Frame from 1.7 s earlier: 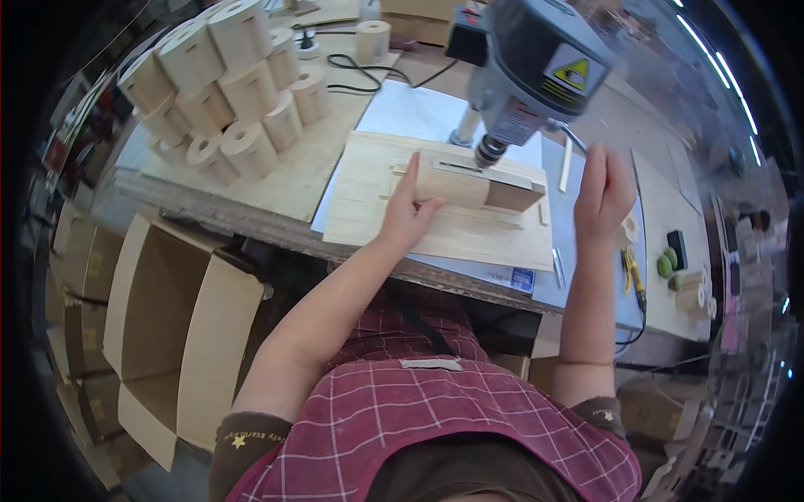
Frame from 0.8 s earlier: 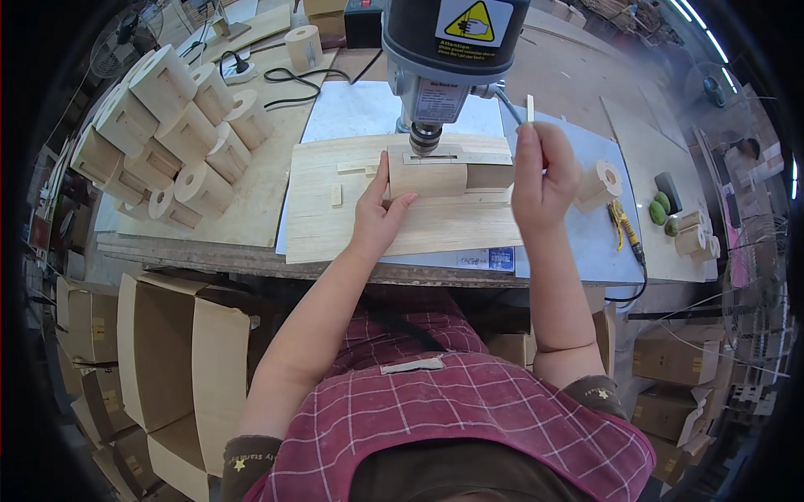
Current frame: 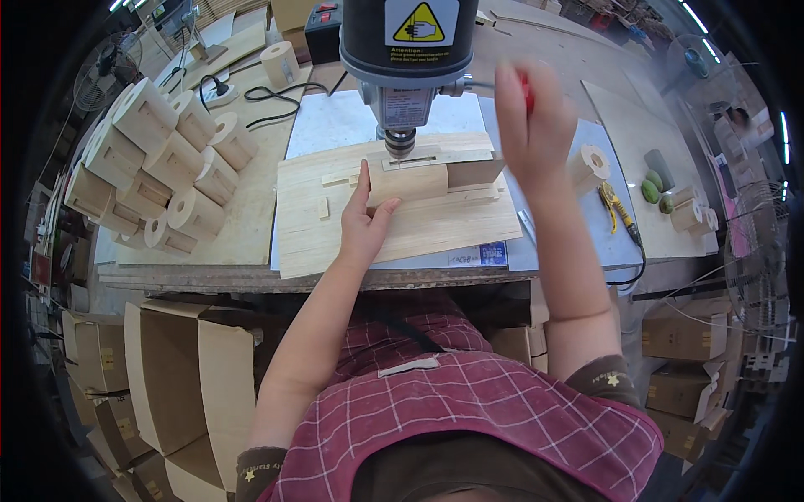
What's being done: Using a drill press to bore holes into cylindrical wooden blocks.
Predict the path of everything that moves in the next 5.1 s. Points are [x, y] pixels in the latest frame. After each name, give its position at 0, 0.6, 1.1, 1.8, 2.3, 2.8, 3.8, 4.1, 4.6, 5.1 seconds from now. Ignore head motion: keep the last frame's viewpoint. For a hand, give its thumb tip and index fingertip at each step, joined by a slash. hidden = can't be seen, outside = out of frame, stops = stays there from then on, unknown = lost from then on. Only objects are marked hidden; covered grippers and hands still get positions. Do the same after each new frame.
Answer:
slotted wooden cylinder block: [408, 181] [411, 180] [313, 231] [347, 225] [400, 215] [398, 176] [389, 180] stops
wooden drilling jig with slotted guide: [467, 173] [470, 171] [457, 206] [447, 208] [457, 206] [457, 171] [448, 174] stops
drill press feed lever with red knob: [515, 90] [500, 5] [500, 5] [500, 5] [500, 5] [504, 3] outside [498, 79] [488, 138] [496, 127]
left hand: [397, 201]/[362, 160] [398, 207]/[364, 158] [299, 236]/[274, 209] [323, 206]/[325, 210] [391, 227]/[356, 188] [391, 195]/[350, 162] [379, 203]/[342, 166] stops
right hand: [491, 74]/[501, 68] [481, 112]/[487, 92] [485, 204]/[485, 184] [474, 204]/[472, 184] [463, 206]/[490, 176] [460, 174]/[490, 148] outside [503, 62]/[520, 69] [474, 150]/[475, 153] [488, 137]/[491, 141]

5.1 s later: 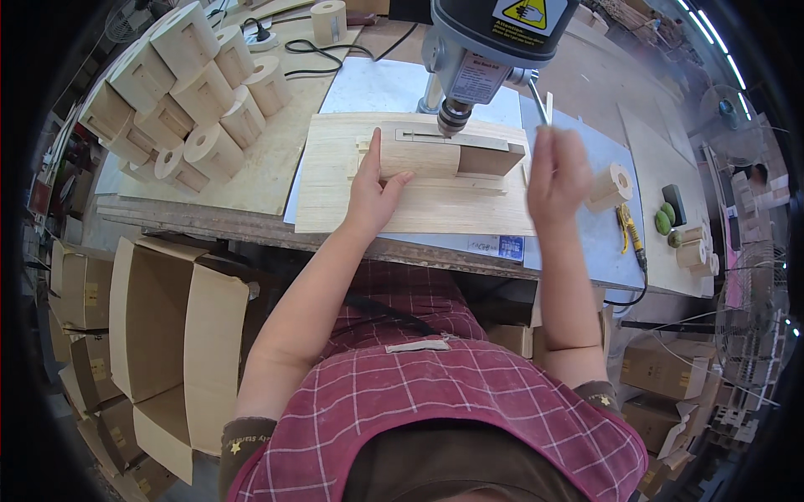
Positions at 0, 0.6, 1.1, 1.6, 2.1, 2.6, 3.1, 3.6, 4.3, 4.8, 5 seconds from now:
slotted wooden cylinder block: [420, 153] [448, 155] [448, 155] [448, 156] [449, 155] [443, 161] [314, 187] [302, 196] [369, 185] [378, 180] [401, 180]
wooden drilling jig with slotted guide: [479, 159] [505, 162] [500, 161] [501, 162] [506, 164] [499, 166] [478, 186] stops
drill press feed lever with red knob: [546, 123] [571, 81] [536, 134] [536, 132] [569, 30] [578, 12] stops
left hand: [410, 175]/[376, 133] [431, 174]/[404, 130] [431, 175]/[405, 130] [434, 174]/[406, 130] [434, 174]/[406, 130] [422, 186]/[394, 128] [281, 189]/[283, 171] [264, 195]/[272, 183] [343, 156]/[349, 166] [357, 147]/[361, 158] [362, 146]/[376, 161]
right hand: [540, 130]/[542, 135] [576, 58]/[573, 79] [520, 145]/[520, 146] [524, 143]/[527, 141] outside/[554, 6] [504, 167]/[508, 149] [512, 189]/[515, 170] [509, 187]/[510, 169] [500, 184]/[502, 162] stops

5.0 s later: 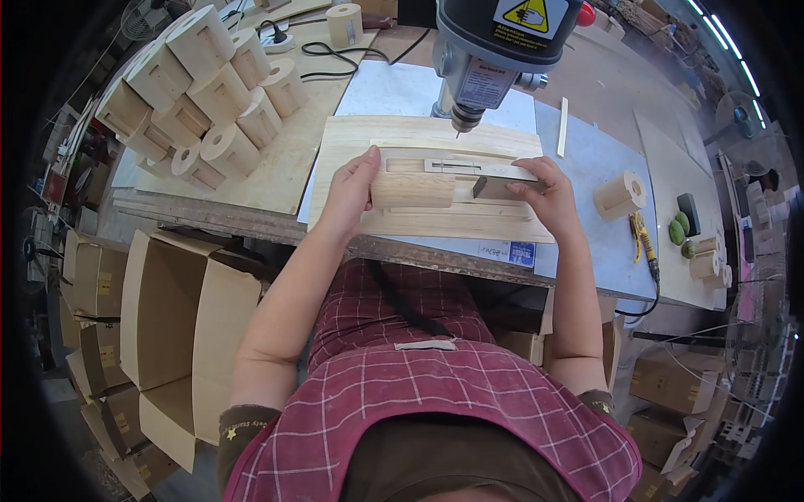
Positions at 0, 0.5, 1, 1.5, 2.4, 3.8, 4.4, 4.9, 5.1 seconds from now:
slotted wooden cylinder block: [413, 183] [445, 184] [452, 174] [437, 159] [433, 159] [407, 147] [446, 159] [458, 161] [460, 161]
wooden drilling jig with slotted guide: [491, 188] [502, 188] [509, 180] [494, 164] [493, 164] hidden [506, 165] [516, 167] [517, 167]
drill press feed lever with red knob: [584, 15] [584, 15] [584, 15] [584, 13] [584, 10] [563, 118] [566, 107] [569, 95] [558, 124]
left hand: [376, 149]/[390, 164] [410, 158]/[409, 160] [434, 190]/[408, 151] [427, 179]/[394, 141] [423, 178]/[391, 139] [402, 160]/[381, 134] [429, 174]/[410, 143] [445, 178]/[417, 135] [447, 178]/[417, 136]
right hand: [513, 190]/[516, 166] [511, 190]/[525, 155] [513, 187]/[532, 161] [499, 173]/[520, 147] outside/[571, 8] [514, 124]/[526, 136] outside/[544, 8] [571, 95]/[574, 111] [546, 139]/[548, 145]

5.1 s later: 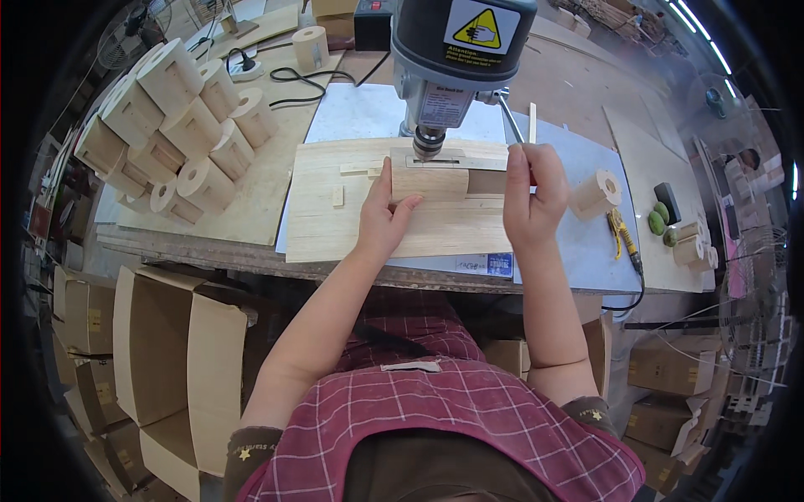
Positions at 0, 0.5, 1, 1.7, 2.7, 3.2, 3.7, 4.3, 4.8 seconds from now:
slotted wooden cylinder block: [430, 179] [429, 178] [428, 179] [408, 192] [344, 251] [250, 236] [179, 229] [173, 165] [170, 167]
wooden drilling jig with slotted guide: [486, 179] [472, 179] [486, 182] [468, 192] [435, 255] [444, 232] [446, 230] [446, 226] [464, 224]
drill press feed lever with red knob: [519, 138] [500, 152] [542, 39] [540, 23] stops
left hand: [418, 198]/[385, 158] [419, 197]/[386, 158] [417, 197]/[384, 159] [387, 219]/[353, 159] [317, 281]/[290, 220] [203, 247]/[225, 241] [161, 241]/[138, 208] [170, 178]/[165, 141] [197, 215]/[184, 195]
right hand: [510, 152]/[513, 158] [482, 167]/[484, 161] [527, 16]/[536, 21] [480, 189]/[484, 169] [471, 240]/[473, 220] [488, 221]/[491, 206] [484, 224]/[497, 192] [484, 224]/[495, 198] [501, 225]/[507, 204]

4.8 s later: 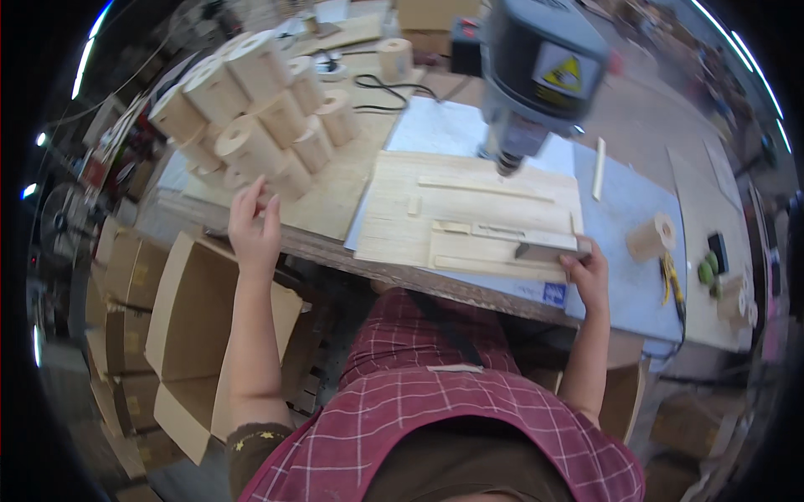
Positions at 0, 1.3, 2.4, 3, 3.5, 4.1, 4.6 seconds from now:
slotted wooden cylinder block: hidden [546, 420] [524, 419] [617, 386] [497, 403] [439, 249] [453, 238]
wooden drilling jig with slotted guide: [528, 251] [551, 244] [551, 244] [551, 244] [551, 244] [547, 243] [544, 242]
left hand: [274, 199]/[263, 178] [396, 253]/[396, 228] [369, 271]/[369, 242] [425, 289]/[428, 259] [466, 409]/[499, 357] [406, 237]/[393, 205] [433, 233]/[418, 195]
right hand: [561, 257]/[569, 237] [571, 413]/[572, 413] [502, 422]/[510, 414] [604, 408]/[617, 390] [508, 393]/[484, 309] [574, 246]/[588, 223] [566, 246]/[574, 231]

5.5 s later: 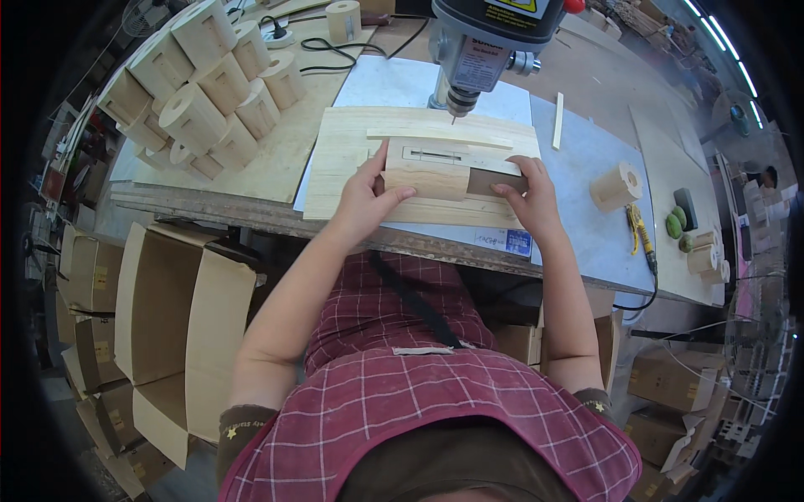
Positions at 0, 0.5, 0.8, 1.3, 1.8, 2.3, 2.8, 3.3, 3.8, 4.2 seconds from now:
slotted wooden cylinder block: [427, 173] [447, 148] [432, 143] [421, 145] [426, 146] [429, 146] [428, 146] [456, 147] stops
wooden drilling jig with slotted guide: [485, 182] [503, 160] [491, 153] [482, 152] [486, 153] [486, 153] [486, 154] [513, 157] [500, 154] [510, 158]
drill press feed lever with red knob: [573, 6] [573, 6] [573, 6] [573, 6] [561, 66] [529, 120] [562, 43] [564, 74] [529, 122] [558, 83]
left hand: [410, 192]/[387, 141] [427, 167]/[402, 127] [418, 163]/[389, 123] [414, 165]/[385, 124] [412, 165]/[382, 125] [415, 165]/[386, 125] [417, 165]/[388, 125] [438, 166]/[413, 121] stops
right hand: [498, 187]/[509, 160] [514, 167]/[525, 142] [503, 161]/[513, 130] [588, 8]/[582, 6] [562, 46]/[573, 64] [514, 131]/[514, 137] [568, 12]/[572, 31] [567, 59]/[568, 76] [513, 135]/[514, 135] [556, 76]/[562, 79]

